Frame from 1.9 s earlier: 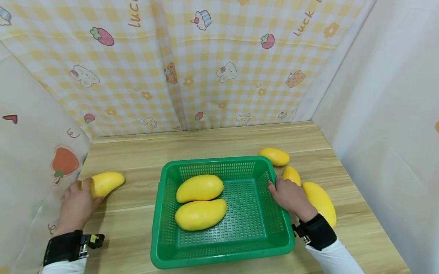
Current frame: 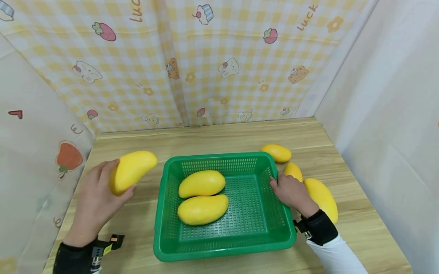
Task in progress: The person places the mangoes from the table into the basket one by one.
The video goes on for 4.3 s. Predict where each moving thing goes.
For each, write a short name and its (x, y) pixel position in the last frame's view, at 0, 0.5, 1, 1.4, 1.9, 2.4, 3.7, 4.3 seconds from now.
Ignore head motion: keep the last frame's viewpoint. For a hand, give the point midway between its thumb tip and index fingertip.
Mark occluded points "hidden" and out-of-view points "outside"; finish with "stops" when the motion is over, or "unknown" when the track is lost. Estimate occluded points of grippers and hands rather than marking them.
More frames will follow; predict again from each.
large yellow mango: (132, 170) (167, 177) (194, 192) (204, 207) (207, 217) (209, 227) (202, 227) (197, 229)
left hand: (122, 175) (158, 181) (183, 196) (197, 209) (201, 219) (204, 231) (199, 232) (161, 201)

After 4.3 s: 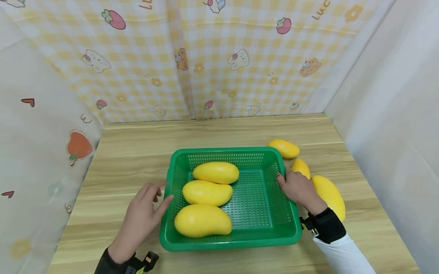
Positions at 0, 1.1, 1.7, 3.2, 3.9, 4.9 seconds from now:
small orange-yellow mango: (284, 148) (284, 148) (282, 149) (282, 148) (287, 137) (264, 152)
right hand: (279, 178) (282, 175) (286, 145) (281, 148) (286, 140) (265, 155)

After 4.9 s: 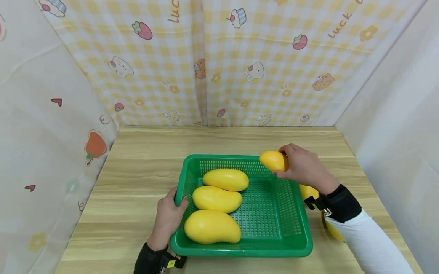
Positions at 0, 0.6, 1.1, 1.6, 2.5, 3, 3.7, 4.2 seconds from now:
small orange-yellow mango: (276, 161) (267, 173) (263, 176) (262, 176) (260, 180) stops
right hand: (276, 164) (267, 176) (263, 179) (261, 180) (255, 185) (256, 185) (262, 175) (287, 162)

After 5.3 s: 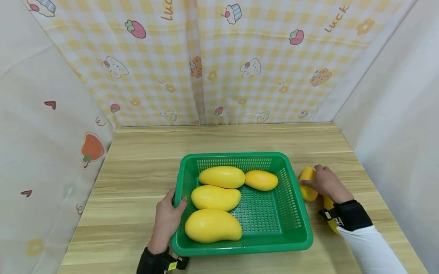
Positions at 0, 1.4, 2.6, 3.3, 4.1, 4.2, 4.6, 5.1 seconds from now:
small orange-yellow mango: (309, 183) (306, 171) (279, 166) (263, 175) (254, 190) (254, 191) (254, 195) (255, 197)
right hand: (308, 177) (306, 168) (279, 167) (263, 178) (253, 194) (253, 195) (251, 198) (250, 200)

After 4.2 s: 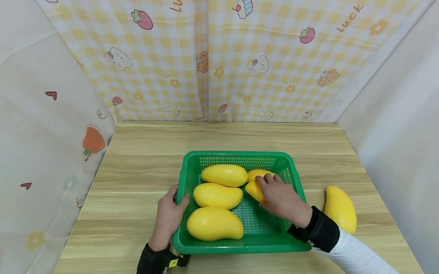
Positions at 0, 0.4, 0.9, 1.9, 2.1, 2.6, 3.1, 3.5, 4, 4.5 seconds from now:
small orange-yellow mango: (258, 191) (257, 194) (258, 196) (260, 199) stops
right hand: (257, 195) (254, 198) (253, 200) (253, 201) (253, 202) (276, 180) (308, 181) (325, 187) (339, 200) (337, 212)

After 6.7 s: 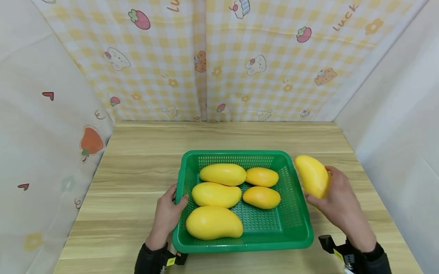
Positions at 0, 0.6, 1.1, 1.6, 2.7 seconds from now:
large yellow mango: (313, 177) (288, 184) (271, 199) (264, 209) (260, 215)
right hand: (317, 183) (293, 189) (276, 203) (267, 212) (260, 219)

